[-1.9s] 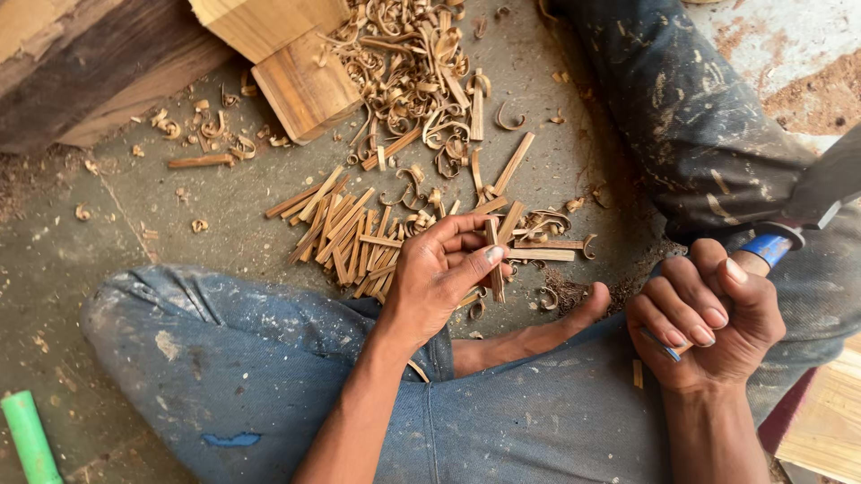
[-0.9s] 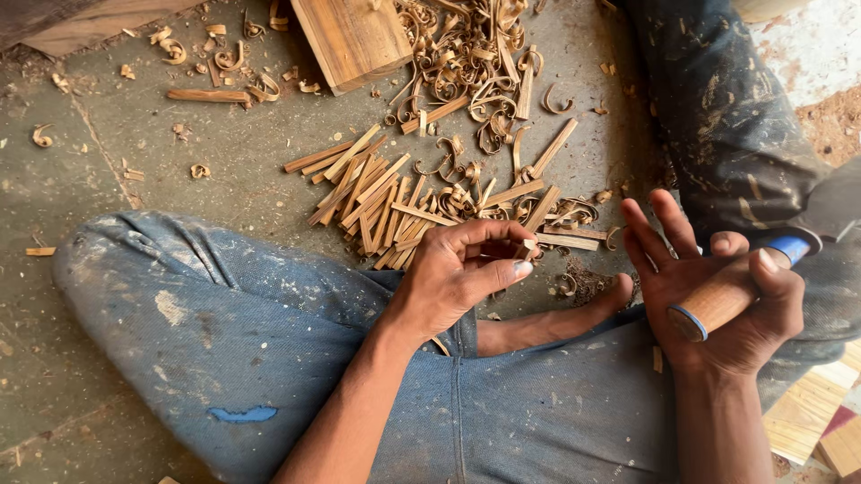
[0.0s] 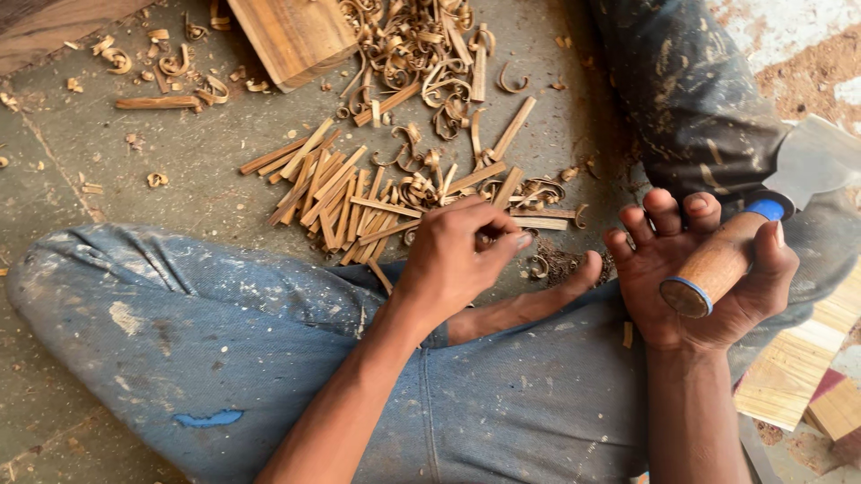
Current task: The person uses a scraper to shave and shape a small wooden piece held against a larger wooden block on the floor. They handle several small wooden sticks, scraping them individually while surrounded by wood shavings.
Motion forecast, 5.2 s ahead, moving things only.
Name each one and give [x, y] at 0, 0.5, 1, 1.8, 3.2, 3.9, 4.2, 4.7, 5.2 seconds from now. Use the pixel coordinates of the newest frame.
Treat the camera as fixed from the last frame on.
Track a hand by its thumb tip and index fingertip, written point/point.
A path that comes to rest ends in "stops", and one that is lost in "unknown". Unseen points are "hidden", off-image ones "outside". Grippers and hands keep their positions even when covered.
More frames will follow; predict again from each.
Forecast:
metal scraper with wooden handle and blue collar: [767, 210] [771, 211] [778, 214] [764, 210] [731, 198] [721, 195] [720, 194] [726, 216] [650, 262]
small thin wooden stick: [543, 212] hidden hidden [530, 209] [494, 213] [519, 206] [493, 220] [474, 198] [292, 37]
left hand: [519, 242]/[508, 240] [538, 212]/[530, 230] [536, 194]/[536, 196] [529, 231]/[523, 179] [483, 210]/[473, 167] [504, 229]/[513, 206] [492, 209]/[476, 175] [469, 191]/[475, 175] [266, 65]/[265, 61]
right hand: [780, 241]/[699, 222] [784, 240]/[706, 222] [788, 242]/[710, 223] [773, 239]/[696, 221] [713, 223]/[659, 207] [702, 215]/[647, 203] [702, 211]/[646, 202] [707, 235]/[656, 214] [647, 228]/[633, 224]

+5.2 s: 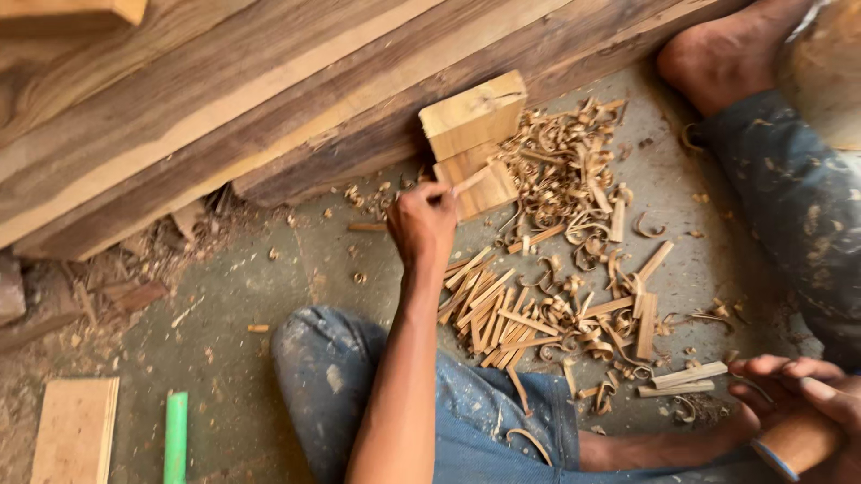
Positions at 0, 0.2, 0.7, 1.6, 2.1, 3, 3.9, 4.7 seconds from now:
metal scraper with wooden handle and blue collar: [823, 428] [852, 388] [853, 370] [630, 321] [586, 334] [508, 310] [512, 307] [506, 277]
left hand: [449, 197]/[449, 194] [452, 204]/[454, 200] [501, 199]/[504, 201] [470, 188]/[449, 181] [465, 185]/[458, 192] [465, 180]/[458, 193] [461, 186]/[456, 194] [499, 281]/[482, 229]
right hand: [817, 387]/[797, 378] [809, 385]/[791, 376] [788, 381]/[778, 374] [614, 394]/[609, 346] [578, 372]/[570, 352] [513, 335]/[513, 320] [517, 326]/[518, 354] [513, 291]/[505, 325]

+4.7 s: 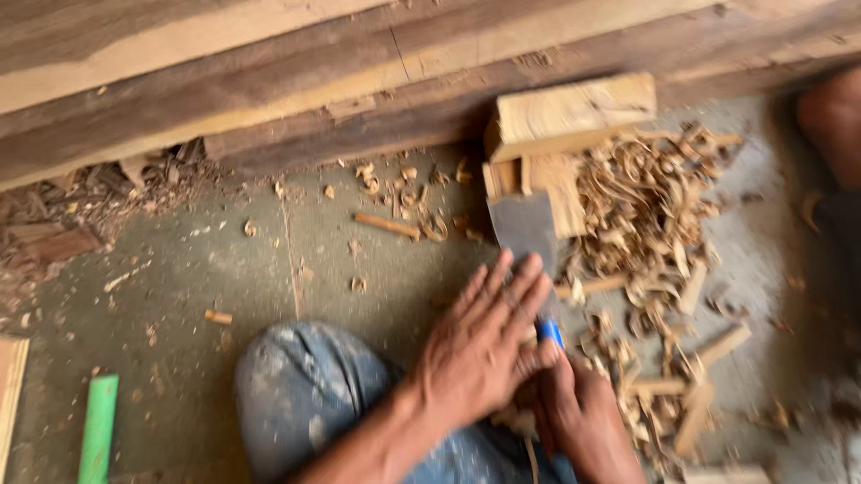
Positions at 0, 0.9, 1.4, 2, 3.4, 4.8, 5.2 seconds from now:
metal scraper with wooden handle and blue collar: [545, 320] [532, 267] [621, 372] [628, 408] [533, 332] [624, 421] [554, 377]
small thin wooden stick: [525, 179] [525, 179] [525, 179] [521, 180] [511, 188] stops
left hand: [552, 350]/[538, 269] [550, 301]/[537, 222] [536, 341]/[522, 289] [531, 207]/[518, 188] [523, 358]/[517, 286] [509, 194]/[502, 198] [512, 197]/[499, 200]
right hand: [551, 344]/[529, 375] [544, 301]/[523, 355] [625, 395]/[598, 439] [633, 431]/[606, 474] [538, 363]/[530, 413] [624, 451]/[598, 478] [563, 411]/[543, 443]

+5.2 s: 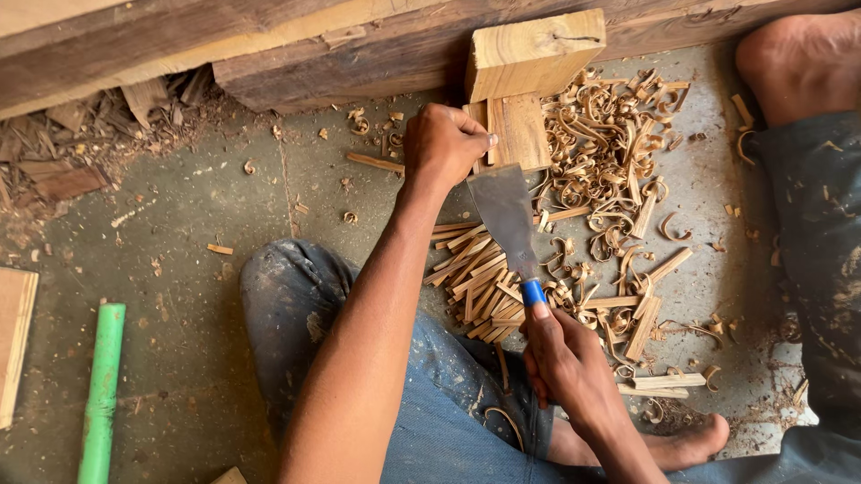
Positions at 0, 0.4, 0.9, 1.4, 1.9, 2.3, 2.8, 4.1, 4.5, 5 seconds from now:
metal scraper with wooden handle and blue collar: [531, 284] [522, 276] [522, 273] [515, 201] [521, 291] [516, 271] [499, 197] [636, 327] [630, 325] [620, 326]
small thin wooden stick: [490, 130] [489, 128] [486, 126] [486, 126] [486, 126] [486, 126] hidden [504, 162] [499, 149] [492, 132]
left hand: [494, 140]/[484, 143] [484, 136]/[477, 146] [510, 276]/[496, 215] [520, 202]/[503, 137] [521, 299]/[500, 232] [510, 284]/[489, 218] [503, 190]/[487, 130] [497, 173]/[499, 159] [507, 126]/[510, 120] [489, 130]/[484, 127]
right hand: [539, 306]/[523, 343] [528, 295]/[516, 334] [526, 296]/[520, 336] [521, 222]/[510, 273] [527, 305]/[515, 347] [521, 289]/[512, 330] [505, 214]/[504, 267] [645, 338]/[601, 374] [637, 338]/[598, 375] [624, 341]/[593, 382]

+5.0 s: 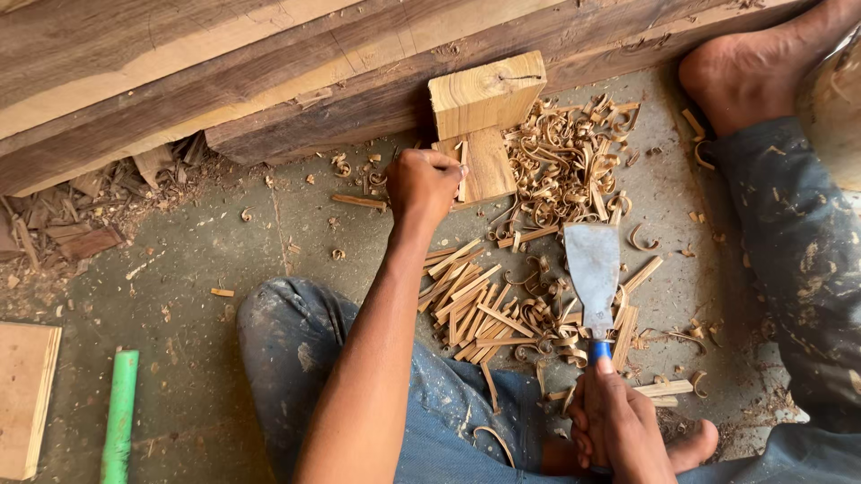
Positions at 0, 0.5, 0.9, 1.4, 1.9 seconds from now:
metal scraper with wooden handle and blue collar: [599, 343] [582, 346] stops
left hand: [460, 169]/[455, 167] [474, 168]/[461, 174] [467, 169]/[460, 171] [477, 173]/[463, 178] [469, 177]/[465, 178]
right hand: [603, 357]/[580, 401] [584, 358]/[573, 408] stops

